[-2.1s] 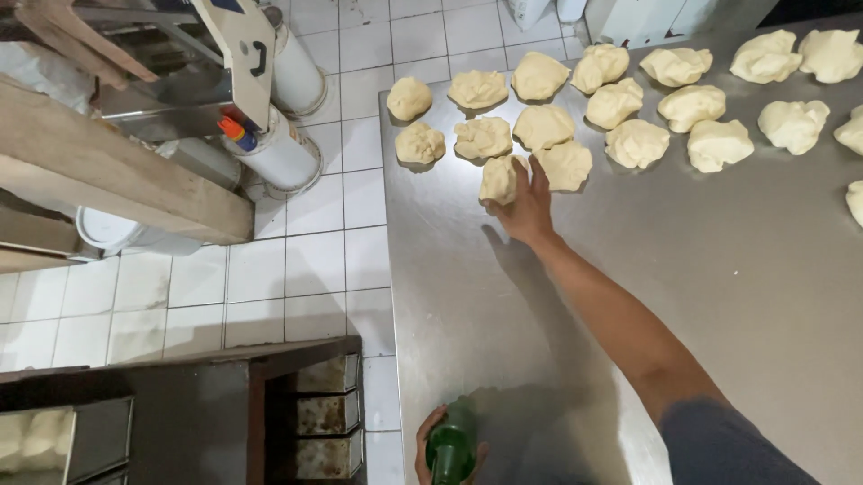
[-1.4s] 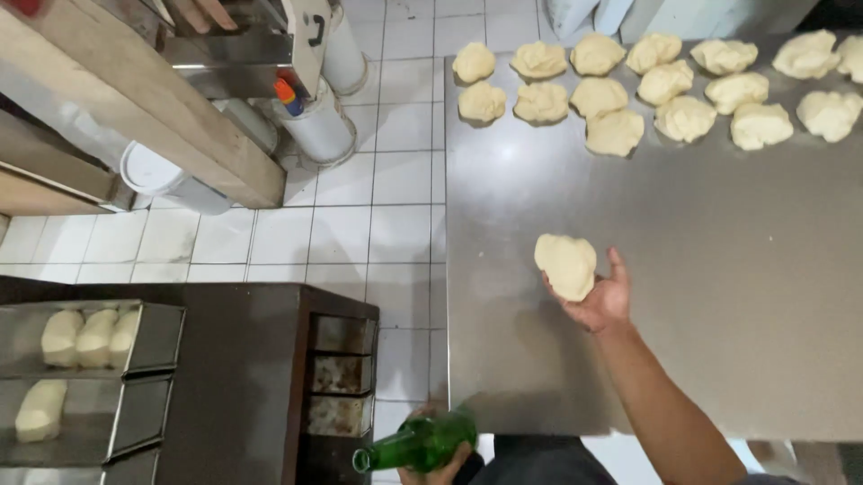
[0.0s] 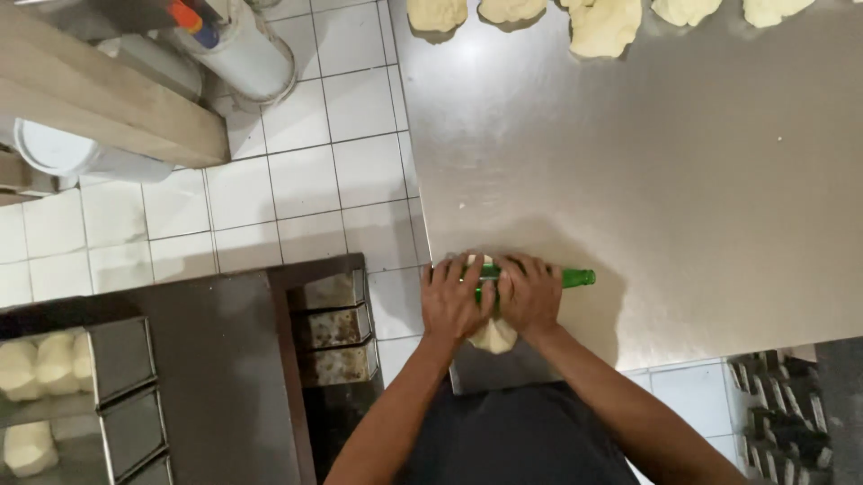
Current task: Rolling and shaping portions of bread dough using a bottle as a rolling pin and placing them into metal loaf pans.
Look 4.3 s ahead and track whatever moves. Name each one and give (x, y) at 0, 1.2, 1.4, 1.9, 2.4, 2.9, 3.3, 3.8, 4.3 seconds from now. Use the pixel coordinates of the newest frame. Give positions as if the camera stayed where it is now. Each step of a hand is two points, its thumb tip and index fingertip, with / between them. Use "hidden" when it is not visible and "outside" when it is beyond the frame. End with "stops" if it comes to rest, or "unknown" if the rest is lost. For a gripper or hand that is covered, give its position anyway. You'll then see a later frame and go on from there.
green glass bottle: (510, 280) (513, 347) (510, 377) (468, 225) (497, 312) (518, 369) (461, 323) (432, 364) (453, 440)
pale dough portion: (491, 313) (475, 278) (475, 283) (474, 297) (475, 285) stops
pale dough portion: (604, 27) (604, 27) (604, 27) (604, 27) (604, 27) (604, 27) (590, 22) (625, 129) (669, 268)
left hand: (487, 278)/(478, 252) (492, 352)/(472, 322) (487, 404)/(469, 369) (435, 222)/(422, 213) (467, 288)/(431, 259) (496, 416)/(483, 353) (494, 366)/(464, 324) (471, 405)/(434, 363) outside/(463, 445)
right hand: (501, 268)/(497, 259) (513, 368)/(509, 328) (511, 409)/(501, 353) (455, 234)/(453, 209) (486, 311)/(487, 285) (517, 323)/(503, 282) (554, 60)/outside (674, 133)/(625, 112) (634, 316)/(668, 272)

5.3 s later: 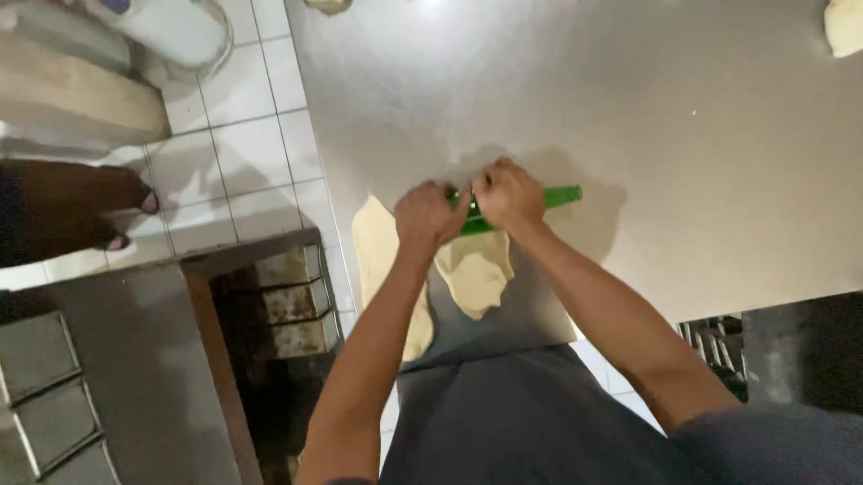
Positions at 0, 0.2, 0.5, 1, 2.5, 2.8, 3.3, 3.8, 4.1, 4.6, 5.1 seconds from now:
green glass bottle: (496, 209) (488, 221) (477, 173) (507, 321) (413, 308) (412, 363) (491, 363) (596, 272) (584, 204) (575, 153) (604, 345)
pale dough portion: outside outside outside hidden (589, 40) (544, 255) (566, 301) (565, 267) (557, 267) (555, 244) (553, 260)
left hand: (466, 207)/(450, 208) (467, 218)/(447, 210) (458, 174)/(438, 160) (482, 331)/(463, 302) (445, 342)/(421, 319) (440, 397)/(420, 375) (517, 413)/(478, 375) (582, 284)/(582, 248) (562, 197)/(544, 196) (555, 150)/(532, 140) (596, 358)/(577, 326)
right hand: (479, 191)/(484, 196) (482, 198)/(484, 192) (471, 162)/(469, 158) (504, 345)/(503, 307) (621, 30)/(600, 15) (578, 247)/(556, 231) (577, 347)/(568, 319) (598, 265)/(590, 247) (576, 176)/(575, 179) (565, 142)/(565, 147) (598, 362)/(597, 316)

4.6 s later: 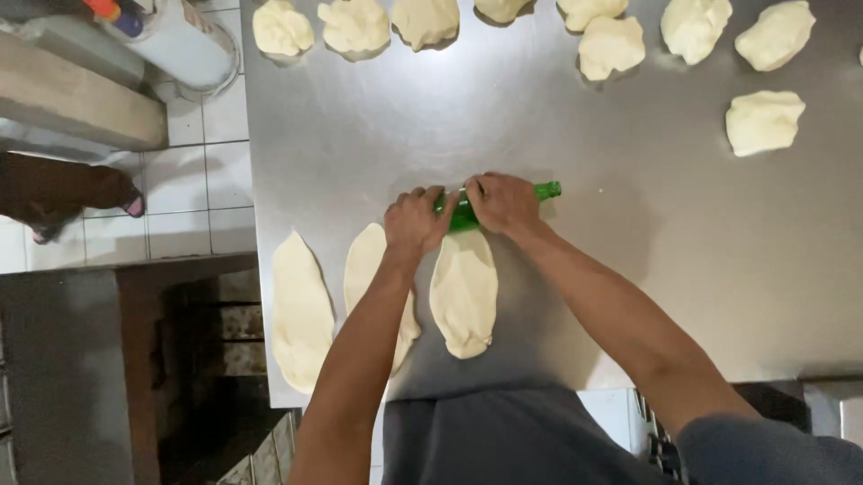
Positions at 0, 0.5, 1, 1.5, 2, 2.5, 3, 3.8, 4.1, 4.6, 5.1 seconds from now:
green glass bottle: (479, 205) (482, 394) (490, 271) (471, 213) (395, 358) (405, 413) (587, 363) (574, 250) (572, 196) (573, 381) (567, 261)
pale dough portion: (464, 288) (464, 303) (470, 327) (468, 310) stops
pale dough portion: (611, 47) (611, 47) (611, 47) (605, 50) (599, 224) (650, 336) (556, 354) (565, 302) (551, 280) (547, 298) (555, 338)
left hand: (455, 200)/(441, 188) (473, 407)/(455, 372) (483, 300)/(470, 255) (484, 261)/(450, 229) (421, 391)/(410, 373) (426, 458)/(421, 428) (563, 391)/(533, 338) (557, 267)/(546, 238) (547, 188)/(525, 188) (558, 396)/(543, 359) (569, 297)/(564, 247)
right hand: (469, 194)/(474, 198) (478, 411)/(482, 365) (490, 271)/(491, 246) (579, 73)/(607, 29) (658, 224)/(610, 199) (674, 380)/(687, 331) (626, 367)/(630, 353) (579, 266)/(571, 248) (568, 186)/(566, 192) (571, 399)/(573, 356) (572, 261)/(573, 237)

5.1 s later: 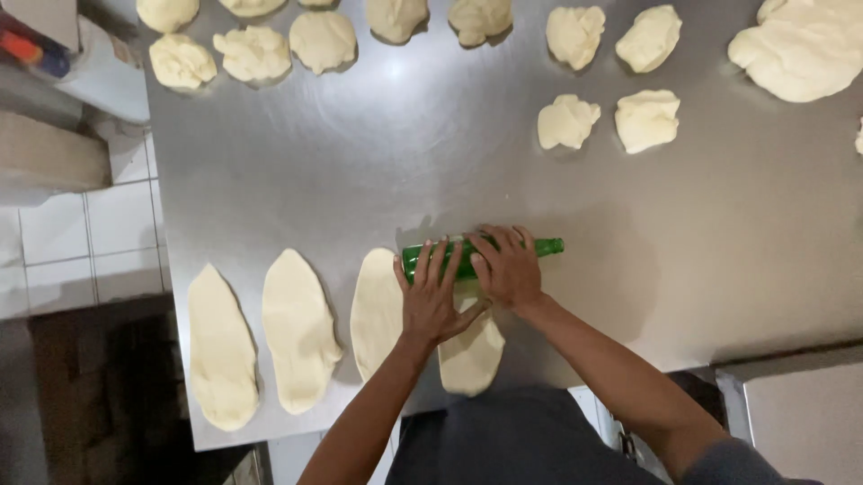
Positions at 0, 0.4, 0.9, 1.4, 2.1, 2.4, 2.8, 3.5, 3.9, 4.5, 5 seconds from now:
green glass bottle: (467, 259) (474, 180) (389, 334) (405, 407) (584, 329) (574, 236) (572, 241) (597, 341) (596, 355) (576, 184) (524, 295)
pale dough portion: (471, 337) (467, 302) stops
pale dough portion: (574, 35) (567, 42) (561, 49) (599, 261) (549, 299) (542, 293) (555, 313) (539, 277) (546, 284) stops
pale dough portion: (649, 38) (649, 38) (649, 38) (649, 38) (649, 38) (649, 38) (649, 38) (649, 38) (649, 38) (643, 37) (655, 54)
left hand: (474, 294)/(459, 245) (472, 223)/(442, 183) (419, 358)/(404, 344) (433, 441)/(417, 415) (577, 349)/(579, 314) (567, 227)/(547, 226) (565, 252)/(553, 226) (573, 339)/(555, 310) (580, 385)/(574, 357) (572, 226)/(533, 187) (559, 327)/(521, 310)
right hand: (472, 258)/(471, 234) (556, 63)/(569, 32) (589, 49)/(579, 36) (618, 308)/(628, 274) (598, 339)/(599, 313) (575, 224)/(575, 226) (575, 247)/(565, 228) (593, 358)/(594, 322) (599, 384)/(598, 334) (644, 66)/(674, 33) (714, 45)/(689, 34)

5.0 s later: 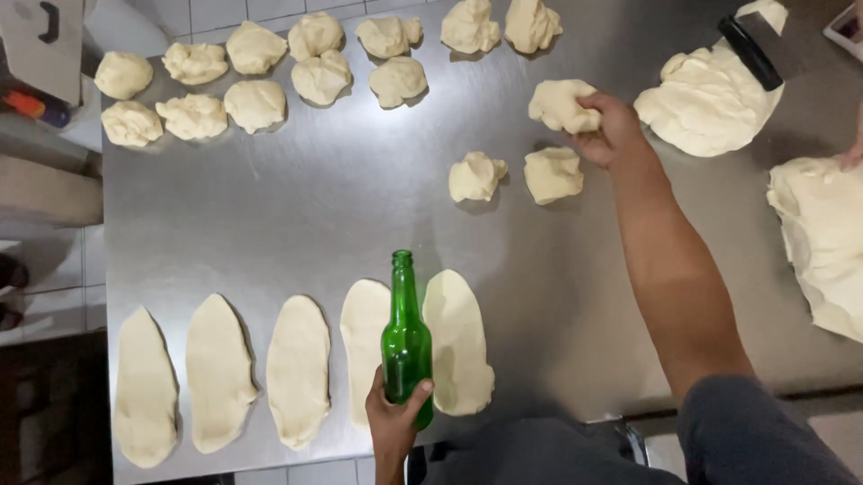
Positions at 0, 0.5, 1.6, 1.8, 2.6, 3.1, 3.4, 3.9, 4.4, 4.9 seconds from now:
green glass bottle: (406, 345) (398, 431) (548, 279) (539, 261) (565, 417) (458, 265) (475, 244) (522, 257) (599, 248) (834, 405)
pale dough portion: (458, 342) (458, 342) (458, 342) (458, 342) (458, 342) (455, 344) (456, 324) stops
pale dough portion: (564, 106) (620, 339) (544, 332) (545, 322) (533, 320) (526, 340) (526, 340) (532, 326) (550, 325) (537, 320)
left hand: (432, 379)/(408, 359) (427, 481)/(404, 450) (535, 274)/(519, 263) (537, 287)/(522, 251) (550, 439)/(533, 397) (466, 297)/(436, 247) (462, 274)/(439, 222) (517, 284)/(497, 232) (575, 297)/(548, 242) (556, 419)/(557, 365)
right hand: (588, 106)/(573, 94) (615, 369)/(627, 332) (556, 258)/(556, 259) (549, 261)/(542, 247) (567, 442)/(554, 383) (459, 264)/(456, 245) (459, 264)/(460, 217) (523, 246)/(520, 234) (576, 260)/(615, 227) (785, 384)/outside

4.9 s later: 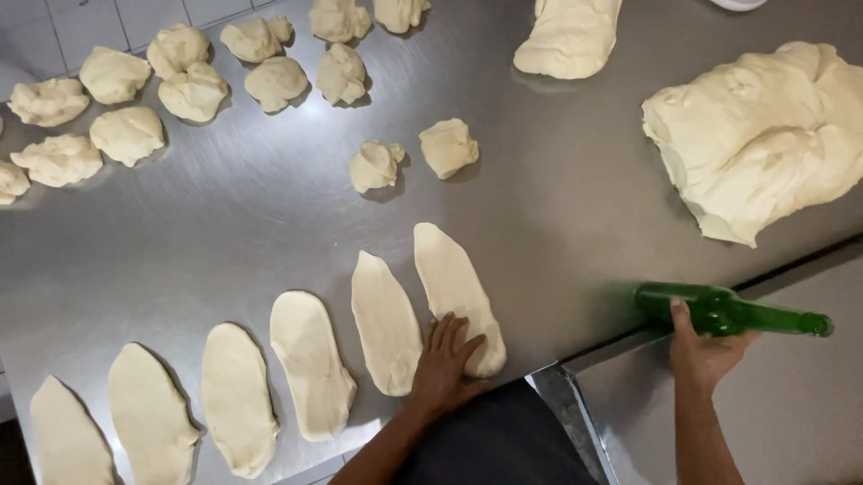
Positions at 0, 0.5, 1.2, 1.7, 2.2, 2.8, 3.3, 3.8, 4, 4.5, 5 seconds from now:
pale dough portion: (386, 323) (386, 323) (386, 323) (386, 323) (386, 323) (386, 323) (380, 322) (370, 303) (370, 289) (365, 280) (353, 262)
pale dough portion: (457, 296) (455, 288) (437, 263) (433, 246) (428, 232) (437, 236) (451, 258) stops
left hand: (489, 385)/(481, 334) (479, 373)/(478, 335) (461, 284)/(420, 262) (428, 252)/(411, 233) (406, 217)/(404, 204) (434, 223)/(429, 213) (412, 405)/(389, 355) (399, 363)/(378, 333) (359, 301)/(350, 278) (341, 272)/(339, 259) (341, 260)/(332, 247)
right hand: (674, 303)/(740, 302) (497, 375)/(488, 321) (465, 268)/(460, 247) (447, 235)/(438, 224) (429, 199)/(420, 196) (449, 207)/(447, 216) (414, 390)/(400, 351) (394, 353)/(389, 323) (384, 283)/(381, 266) (369, 255)/(364, 245) (351, 222)/(344, 218)

